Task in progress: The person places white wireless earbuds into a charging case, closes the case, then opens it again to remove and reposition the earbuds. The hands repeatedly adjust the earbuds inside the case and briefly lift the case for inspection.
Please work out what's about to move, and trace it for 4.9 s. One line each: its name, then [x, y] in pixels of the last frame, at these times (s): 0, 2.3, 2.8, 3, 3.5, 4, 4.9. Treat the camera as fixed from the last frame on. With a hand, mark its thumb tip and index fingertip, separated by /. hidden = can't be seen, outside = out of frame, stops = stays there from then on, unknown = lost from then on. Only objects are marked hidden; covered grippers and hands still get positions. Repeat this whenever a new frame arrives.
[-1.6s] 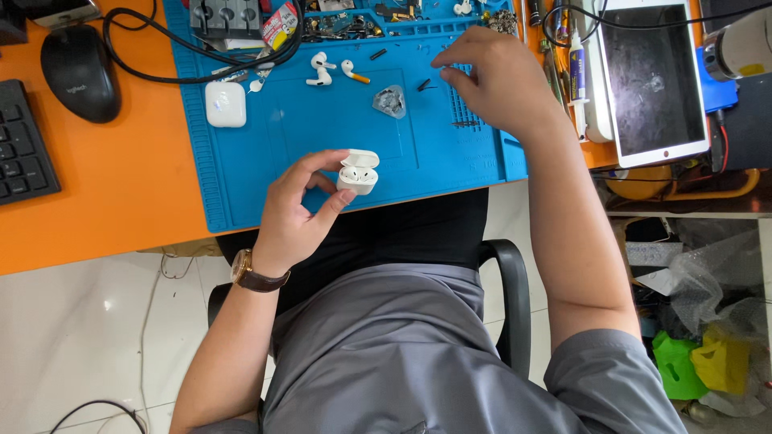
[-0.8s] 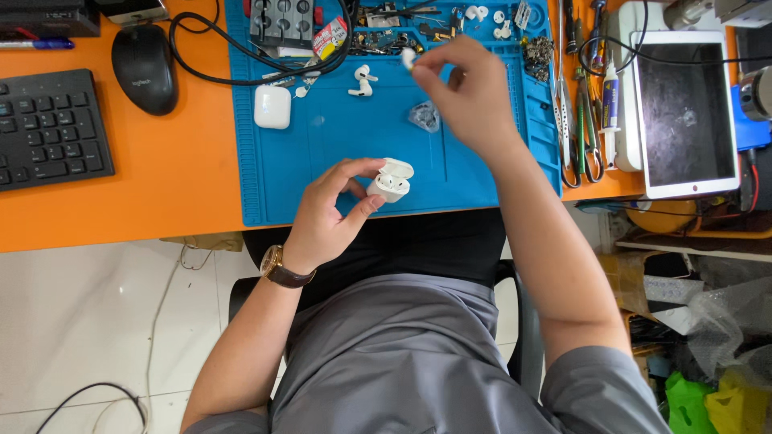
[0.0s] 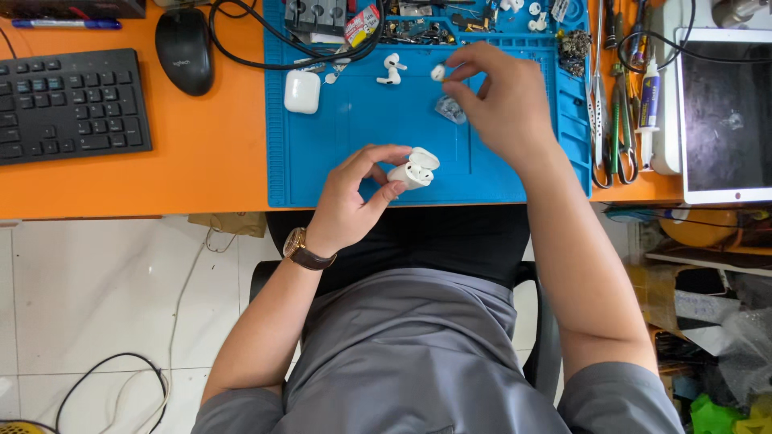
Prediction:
white earbud charging case: [414, 171] [397, 162] [389, 149] [395, 158] [409, 159] [426, 159] [418, 171]
white wireless earbud: [411, 169] [394, 160] [387, 145] [393, 154] [407, 153] [424, 154] [404, 178]
white earbud with orange stem: [439, 74] [422, 79] stops
left hand: [406, 187]/[407, 153] [389, 177]/[385, 137] [378, 162]/[388, 133] [384, 169]/[398, 143] [388, 171]/[393, 156] [398, 182]/[393, 154] [411, 186]/[407, 169]
right hand: [449, 83]/[449, 63] outside [420, 158]/[424, 136] [415, 166]/[413, 150] [420, 164]/[423, 144] [439, 164]/[441, 145] [405, 185]/[404, 150]

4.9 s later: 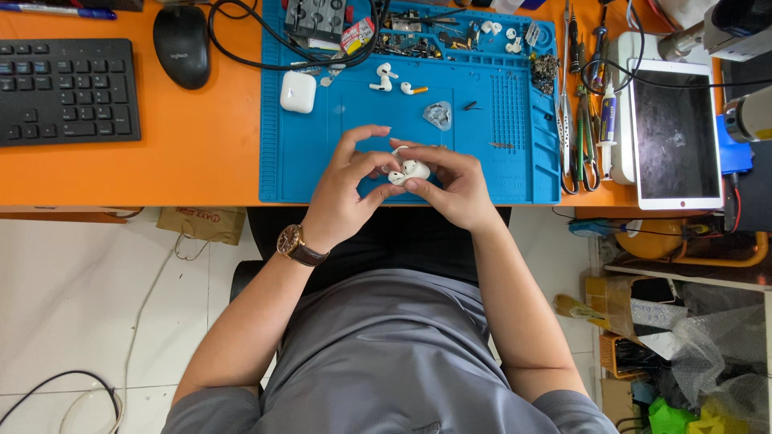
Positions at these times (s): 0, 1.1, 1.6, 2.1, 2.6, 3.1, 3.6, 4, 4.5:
white earbud charging case: [410, 170] [413, 160] [394, 171] [415, 157] [415, 160] stops
white wireless earbud: [396, 177] [318, 136] [322, 139] [324, 145] [328, 147] [325, 147] [325, 150] [323, 151] [335, 154]
left hand: [402, 185]/[400, 168] [326, 152]/[322, 137] [320, 151]/[327, 140] [317, 154]/[333, 146] [321, 159]/[331, 156] [334, 163]/[329, 154] [337, 164]/[329, 153] [337, 167]/[328, 152] [342, 170]/[328, 154]
right hand: [397, 183]/[397, 151] [407, 167]/[406, 140] [386, 181]/[384, 154] [413, 168]/[418, 133] [413, 172]/[418, 138] stops

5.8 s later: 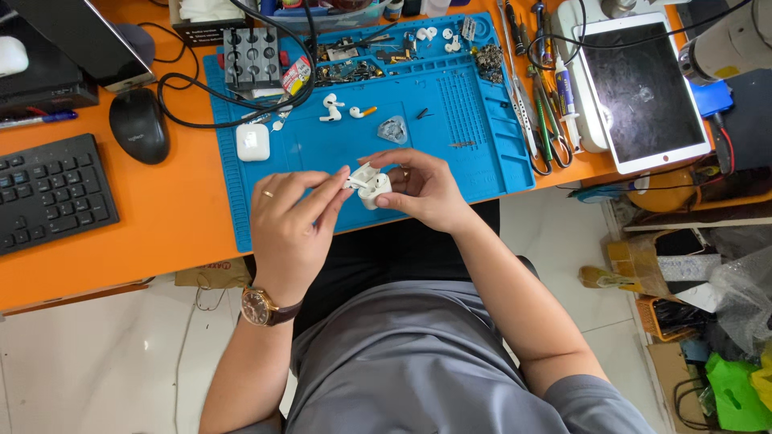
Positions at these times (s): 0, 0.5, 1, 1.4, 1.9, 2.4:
white earbud charging case: [372, 187] [312, 192] [266, 180] [284, 160] [182, 4] outside
white wireless earbud: [353, 183] [307, 203] [255, 170] [267, 154] [266, 30] outside
left hand: [347, 184]/[349, 171] [300, 211]/[306, 200] [243, 199]/[212, 153] [280, 166]/[285, 135] [180, 56]/outside outside
right hand: [370, 199]/[370, 162] [318, 209]/[306, 168] [269, 196]/[257, 154] [288, 148]/[267, 137] [187, 1]/outside outside

